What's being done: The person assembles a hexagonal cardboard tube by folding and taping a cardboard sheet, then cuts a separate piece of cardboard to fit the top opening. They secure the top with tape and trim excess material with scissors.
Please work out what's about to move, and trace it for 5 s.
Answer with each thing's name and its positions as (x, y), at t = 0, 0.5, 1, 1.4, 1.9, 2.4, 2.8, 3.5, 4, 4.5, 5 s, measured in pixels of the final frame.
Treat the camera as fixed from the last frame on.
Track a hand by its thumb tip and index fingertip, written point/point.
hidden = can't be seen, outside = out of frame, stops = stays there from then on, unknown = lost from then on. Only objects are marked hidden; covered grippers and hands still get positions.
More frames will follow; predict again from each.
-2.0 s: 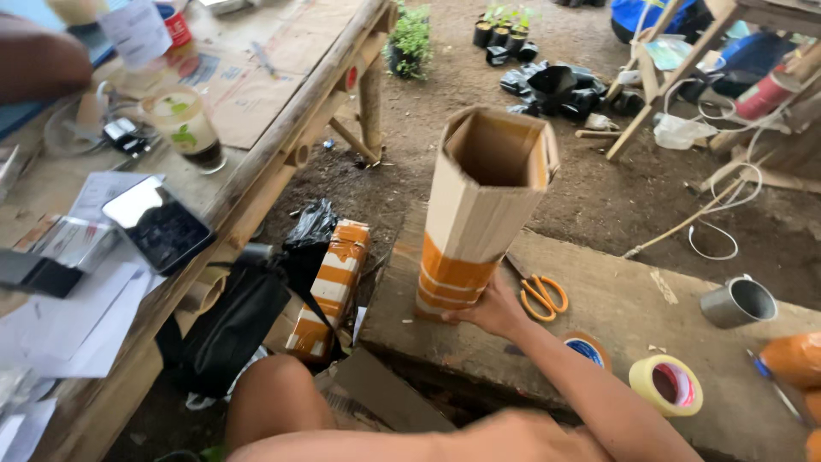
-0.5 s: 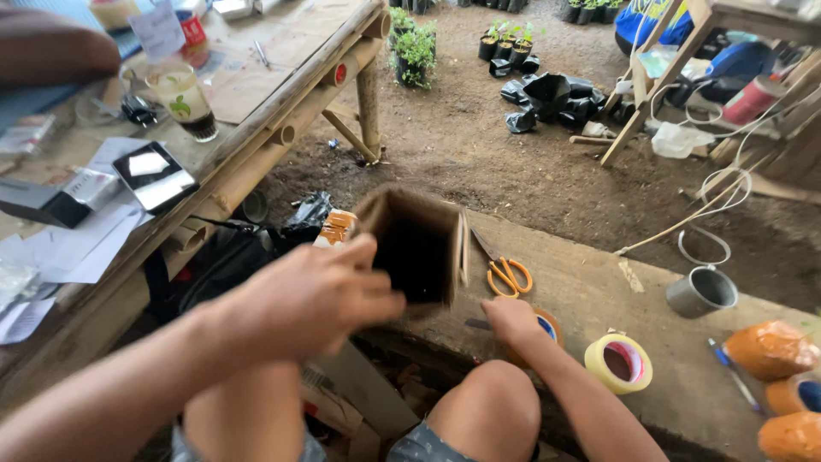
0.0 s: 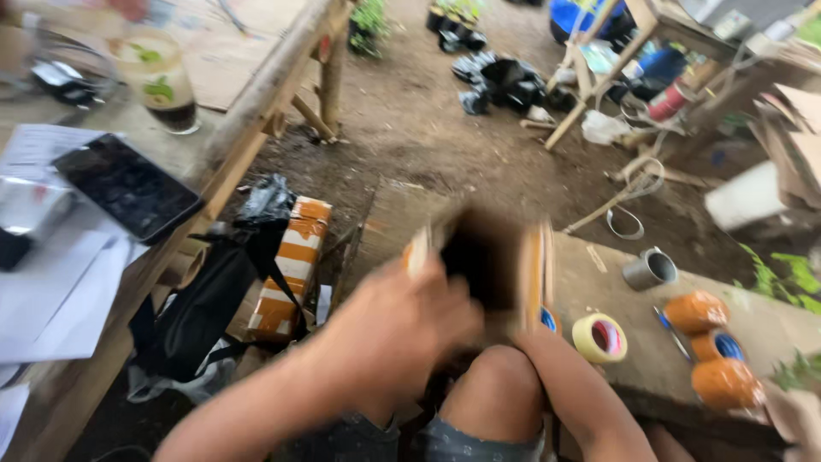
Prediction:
hexagonal cardboard tube with orange tape: (477, 285) (409, 167) (402, 164) (391, 176) (419, 190) (442, 184) (455, 193) (454, 210) (472, 218) (473, 224) (476, 215)
small dark knife: (482, 310) (482, 310) (482, 310) (482, 310) (479, 304) (482, 275) (489, 307) (493, 280) (594, 242) (583, 204) (580, 191)
left hand: (440, 341)/(455, 321) (444, 139)/(446, 102) (434, 127)/(419, 82) (418, 133)/(401, 90) (463, 147)/(449, 97) (493, 144)/(482, 96) (488, 157)/(485, 133) (476, 188)/(484, 169) (489, 217)/(496, 191) (505, 224)/(517, 202) (506, 216)/(525, 195)
right hand: (469, 291)/(468, 289) (492, 315)/(488, 308) (492, 311)/(490, 308) (489, 314)/(485, 302) (475, 313)/(472, 294) (472, 280)/(473, 271) (480, 294)/(477, 294) (482, 289)/(477, 289) (574, 265)/(568, 267) (563, 219)/(578, 220) (552, 206)/(567, 210)

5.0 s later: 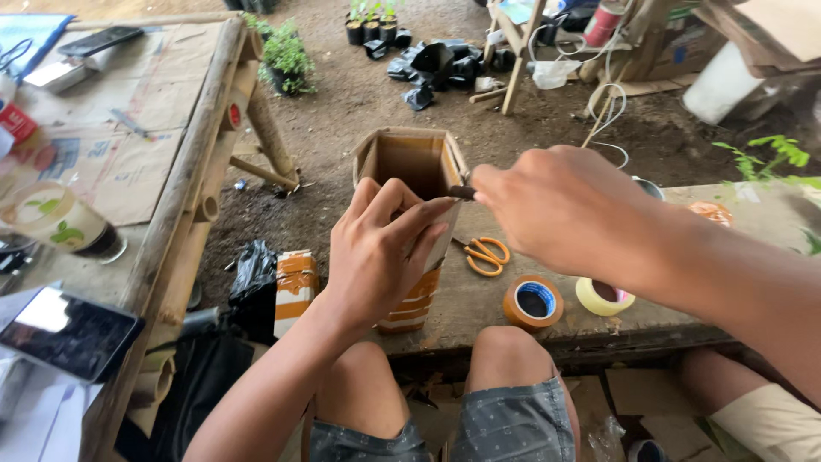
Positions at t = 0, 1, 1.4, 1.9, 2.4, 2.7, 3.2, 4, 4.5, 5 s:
small dark knife: (468, 194) (446, 186) (449, 188) (453, 191) (453, 193) (443, 195) (443, 196) (450, 221) (443, 240) hidden
left hand: (441, 226)/(449, 201) (419, 214)/(419, 142) (420, 229)/(447, 154) (442, 207)/(421, 181) (439, 208)/(442, 198) (432, 204)/(433, 194) (433, 209)/(438, 167) (444, 211)/(455, 165) (440, 203)/(455, 166) (436, 196)/(459, 163)
right hand: (481, 200)/(500, 196) (460, 199)/(472, 204) (477, 215)/(476, 213) (469, 207)/(483, 214) (459, 205)/(477, 209) (470, 225)/(466, 214) (454, 216)/(457, 209) (464, 243)/(460, 229) (453, 248)/(459, 247) (456, 255)/(458, 250)

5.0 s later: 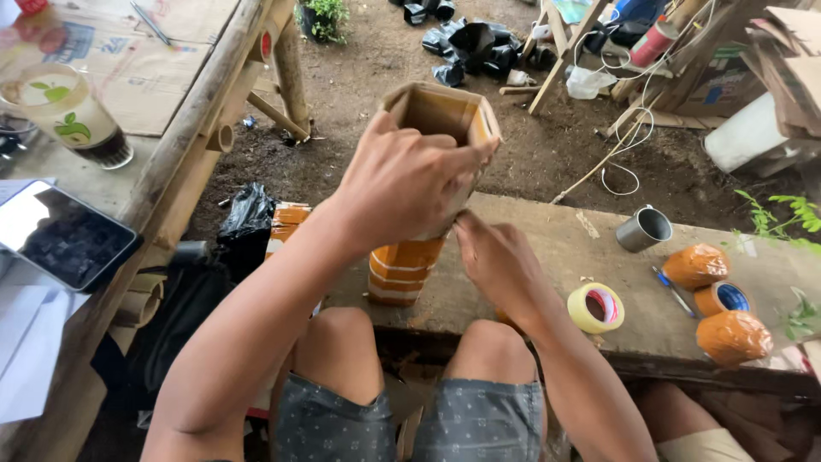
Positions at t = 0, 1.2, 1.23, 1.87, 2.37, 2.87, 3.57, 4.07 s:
hexagonal cardboard tube with orange tape: (422, 208) (431, 205) (431, 204) (442, 200) (438, 189) (438, 192) stops
small dark knife: hidden hidden hidden (539, 241) (570, 177) (582, 186) (494, 143) (500, 140)
left hand: (464, 175)/(494, 147) (478, 173)/(506, 142) (477, 172)/(504, 141) (455, 197)/(457, 153) (457, 168)/(457, 139) unknown
right hand: (464, 239)/(466, 235) (465, 241)/(467, 238) (465, 240)/(467, 236) (544, 251)/(545, 259) (581, 185)/(579, 200) (589, 195)/(590, 210) (506, 159)/(520, 168) (508, 152)/(522, 161)

